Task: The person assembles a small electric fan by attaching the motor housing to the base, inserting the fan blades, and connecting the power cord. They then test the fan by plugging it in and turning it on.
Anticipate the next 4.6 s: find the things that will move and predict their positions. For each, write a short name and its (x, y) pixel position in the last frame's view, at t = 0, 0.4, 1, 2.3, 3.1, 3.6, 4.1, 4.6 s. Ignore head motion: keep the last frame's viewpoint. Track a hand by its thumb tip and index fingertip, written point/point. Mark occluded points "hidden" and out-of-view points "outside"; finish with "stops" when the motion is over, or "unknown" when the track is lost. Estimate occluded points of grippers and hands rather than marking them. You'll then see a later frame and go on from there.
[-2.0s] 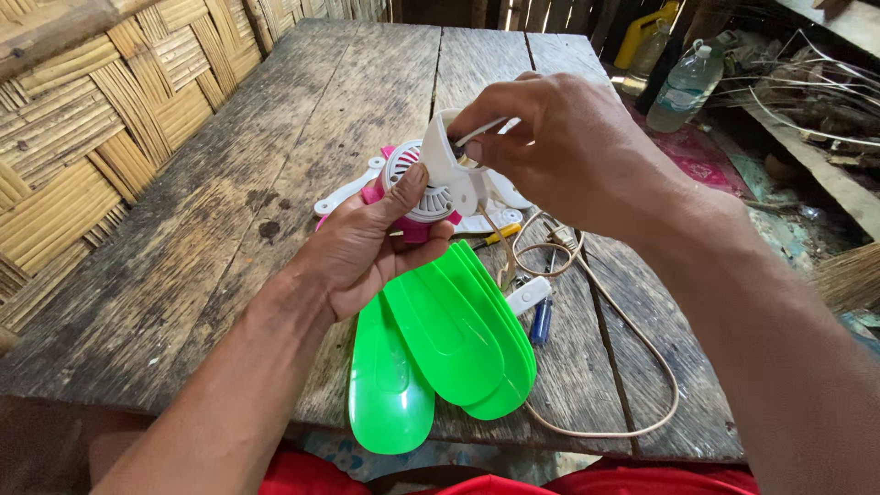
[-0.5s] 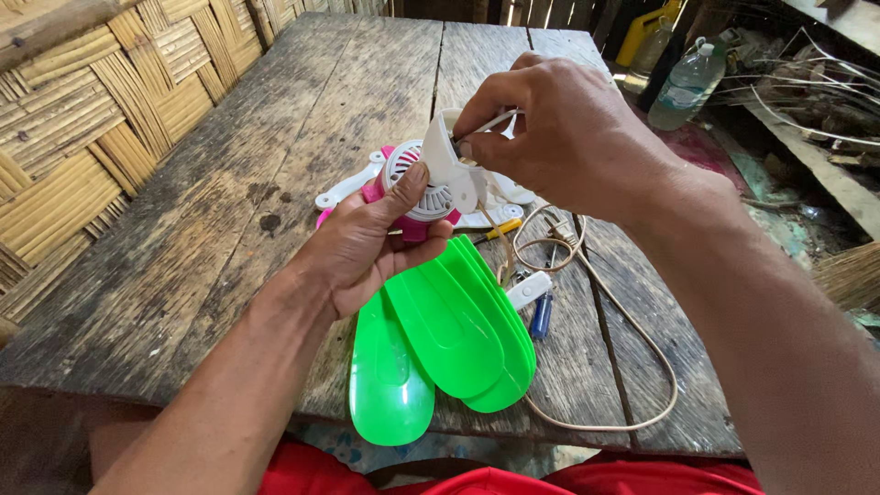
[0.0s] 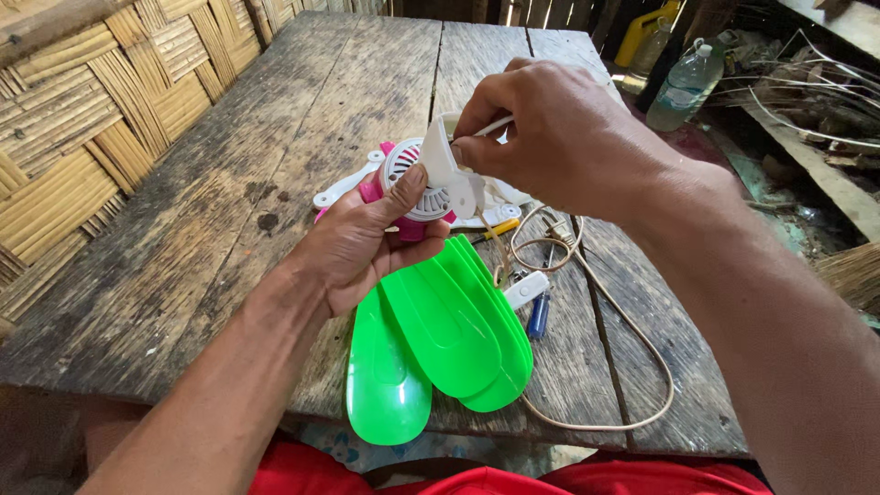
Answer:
white and pink fan motor housing: (428, 183) (425, 179) (425, 178) (422, 174) (423, 163) (427, 157) (428, 163) (425, 190)
white wire with black connector: (474, 135) (474, 130) (486, 124) (469, 132) (472, 106) (466, 90) (469, 103) (469, 151)
left hand: (414, 174)/(434, 183) (413, 169)/(435, 182) (411, 162)/(434, 180) (412, 164)/(432, 183) (408, 158)/(434, 182) (399, 150)/(439, 167) (406, 161)/(439, 181) (395, 168)/(423, 190)
right hand: (465, 150)/(470, 135) (463, 149)/(469, 134) (467, 135)/(457, 130) (470, 140)/(469, 126) (476, 116)/(471, 90) (472, 106)/(472, 75) (471, 119)/(468, 91) (468, 170)/(468, 140)

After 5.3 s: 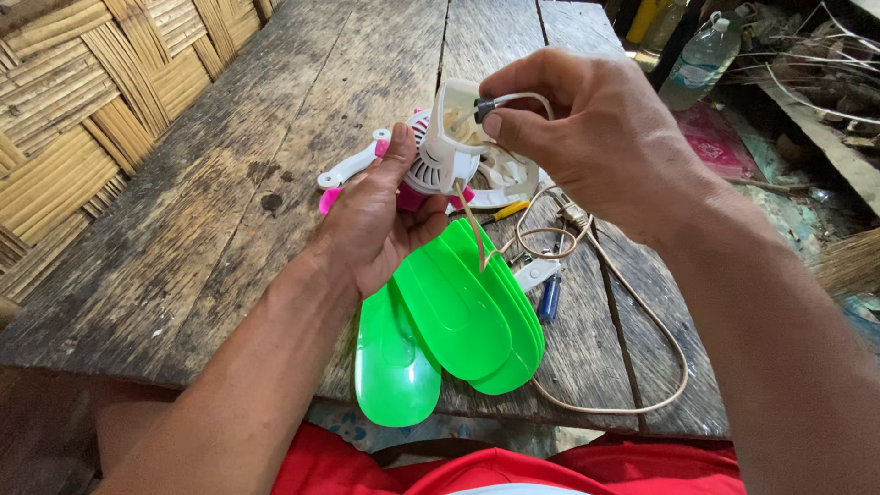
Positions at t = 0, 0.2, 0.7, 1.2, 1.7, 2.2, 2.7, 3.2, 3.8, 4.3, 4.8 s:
white wire with black connector: (492, 104) (494, 97) (492, 95) (483, 112) (478, 119) (473, 119) (470, 114) (460, 117) (461, 116) (458, 119) (458, 123)
left hand: (400, 130)/(442, 167) (398, 124)/(440, 163) (395, 121)/(438, 162) (410, 129)/(422, 160) (410, 130)/(426, 161) (409, 131)/(427, 164) (408, 133)/(428, 158) (407, 131)/(429, 159) stops
right hand: (490, 125)/(491, 93) (495, 119)/(493, 87) (483, 114)/(486, 79) (482, 136)/(478, 99) (486, 132)/(482, 112) (476, 123)/(475, 91) (469, 129)/(462, 102) (466, 92)/(488, 92) (470, 115)/(467, 102) (460, 122)/(470, 110) (469, 123)/(459, 112)

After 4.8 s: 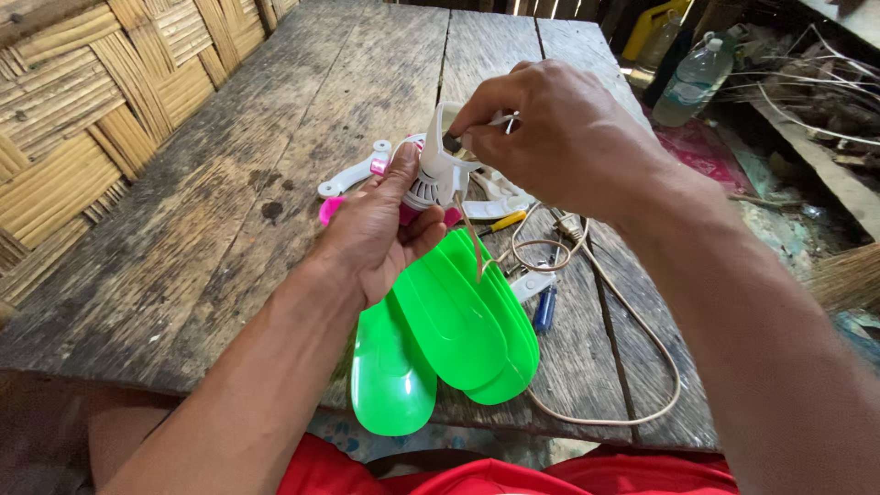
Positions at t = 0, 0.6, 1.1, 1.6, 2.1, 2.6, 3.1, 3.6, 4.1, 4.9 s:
white and pink fan motor housing: (436, 175) (437, 176) (439, 175) (441, 176) (436, 177) (436, 181) (433, 179) (430, 182) (430, 182) (431, 195)
left hand: (410, 147)/(426, 179) (416, 149)/(428, 180) (414, 149)/(429, 180) (414, 154)/(426, 179) (413, 150)/(425, 180) (413, 156)/(425, 183) (409, 154)/(423, 182) (406, 158)/(427, 187) (407, 158)/(429, 187) (409, 163)/(442, 198)
right hand: (468, 140)/(459, 129) (477, 143)/(462, 121) (477, 139)/(470, 115) (479, 134)/(472, 116) (472, 140)/(465, 124) (468, 154)/(467, 132) (462, 145)/(461, 127) (458, 158)/(454, 139) (461, 144)/(462, 127) (460, 141)/(462, 137)

